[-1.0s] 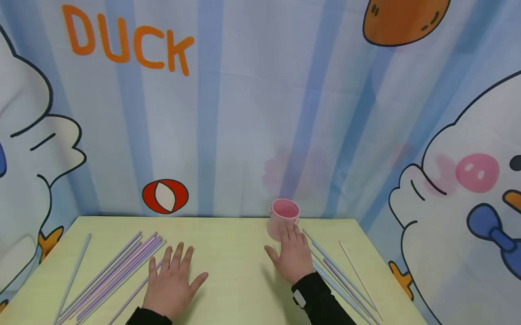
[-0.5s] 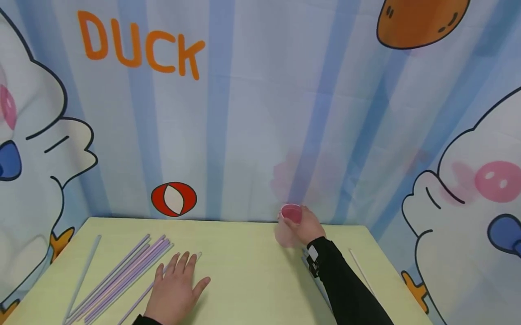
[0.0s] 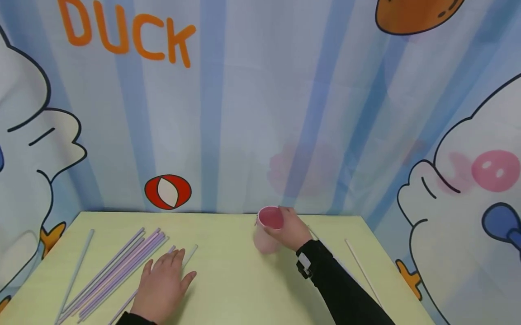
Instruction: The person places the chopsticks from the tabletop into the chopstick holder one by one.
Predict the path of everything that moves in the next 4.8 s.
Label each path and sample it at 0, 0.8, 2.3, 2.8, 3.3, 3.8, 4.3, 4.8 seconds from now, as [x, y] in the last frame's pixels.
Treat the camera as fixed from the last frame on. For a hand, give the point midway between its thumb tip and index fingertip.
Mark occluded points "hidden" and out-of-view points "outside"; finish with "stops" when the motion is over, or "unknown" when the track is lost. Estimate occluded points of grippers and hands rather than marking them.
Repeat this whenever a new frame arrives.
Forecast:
pink chopstick holder cup: [268, 229] [241, 272] [235, 278] stops
pale green chopstick: [188, 258] [184, 265] [187, 220] [210, 225] [215, 238] [218, 245] [219, 250] [225, 248]
left hand: [195, 256] [186, 266] [187, 200] [208, 205] [216, 219] [221, 230] [221, 237] [217, 239]
right hand: [271, 214] [241, 254] [238, 259] stops

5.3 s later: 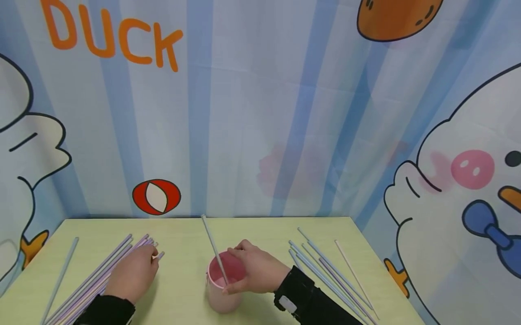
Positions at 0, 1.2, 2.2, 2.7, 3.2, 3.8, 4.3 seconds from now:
purple chopstick: [159, 257] [157, 266] [160, 225] [182, 221] [198, 233] [207, 245] [210, 250]
left hand: [165, 253] [160, 263] [159, 203] [179, 197] [196, 210] [205, 224] [209, 231]

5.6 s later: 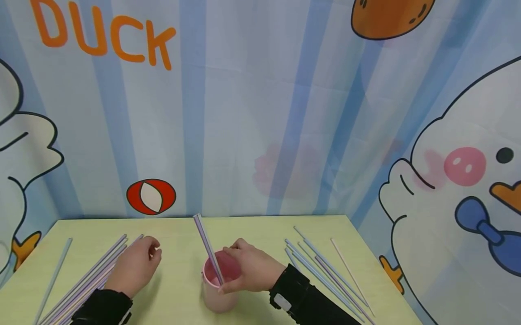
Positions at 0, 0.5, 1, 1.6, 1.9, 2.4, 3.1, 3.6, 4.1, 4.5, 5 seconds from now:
pale green chopstick: [121, 276] [121, 276] [121, 276] [141, 264] [147, 271] [146, 264] [139, 244] [160, 220] [189, 226] [195, 235] [200, 243]
left hand: [167, 245] [141, 260] [143, 261] [148, 266] [152, 266] [154, 252] [150, 218] [159, 194] [183, 200] [192, 209] [198, 222]

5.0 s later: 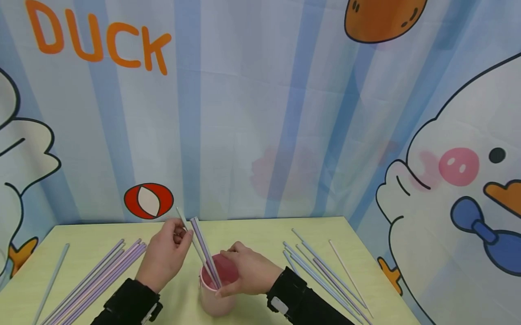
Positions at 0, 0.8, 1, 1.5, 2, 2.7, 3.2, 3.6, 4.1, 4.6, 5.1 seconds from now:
pale green chopstick: [196, 246] [203, 255] stops
purple chopstick: [106, 283] [106, 283] [106, 283] [106, 283] [106, 283] [106, 283] [133, 262] [141, 270] [149, 275] [139, 270] [152, 238]
left hand: [195, 225] [204, 238] [204, 239] [196, 239] [149, 253] [138, 261] [142, 264] [149, 269] [156, 266] [159, 236] [157, 208]

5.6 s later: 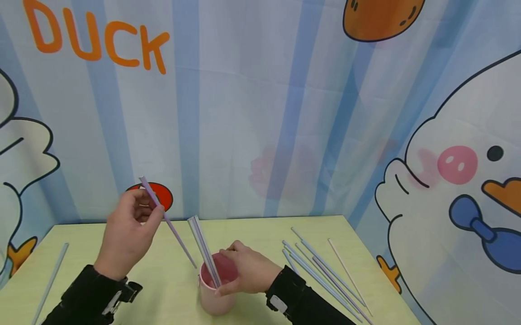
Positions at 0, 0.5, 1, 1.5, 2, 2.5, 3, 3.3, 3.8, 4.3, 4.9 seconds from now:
purple chopstick: [168, 222] [186, 234] [195, 244] [199, 252] stops
purple chopstick: [104, 282] [104, 282] [104, 282] [104, 282] [104, 282] [104, 282] [104, 282] [104, 282] [104, 282] [104, 282] [138, 266]
left hand: [167, 199] [184, 207] [192, 221] [199, 231] [202, 237] [202, 237] [181, 239] [155, 249] [138, 259] [137, 260] [143, 266]

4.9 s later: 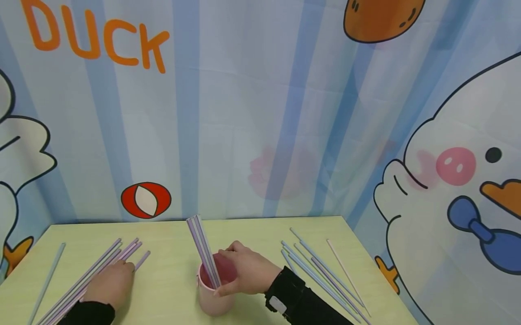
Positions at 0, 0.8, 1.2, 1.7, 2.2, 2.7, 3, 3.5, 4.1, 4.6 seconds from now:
purple chopstick: [136, 267] [145, 274] [136, 273] [151, 241] [168, 222] [185, 231] [190, 240] [196, 249] [201, 254] [202, 253]
left hand: [141, 267] [153, 264] [155, 241] [159, 215] [167, 200] [184, 209] [188, 218] [196, 231] [203, 238] [203, 238]

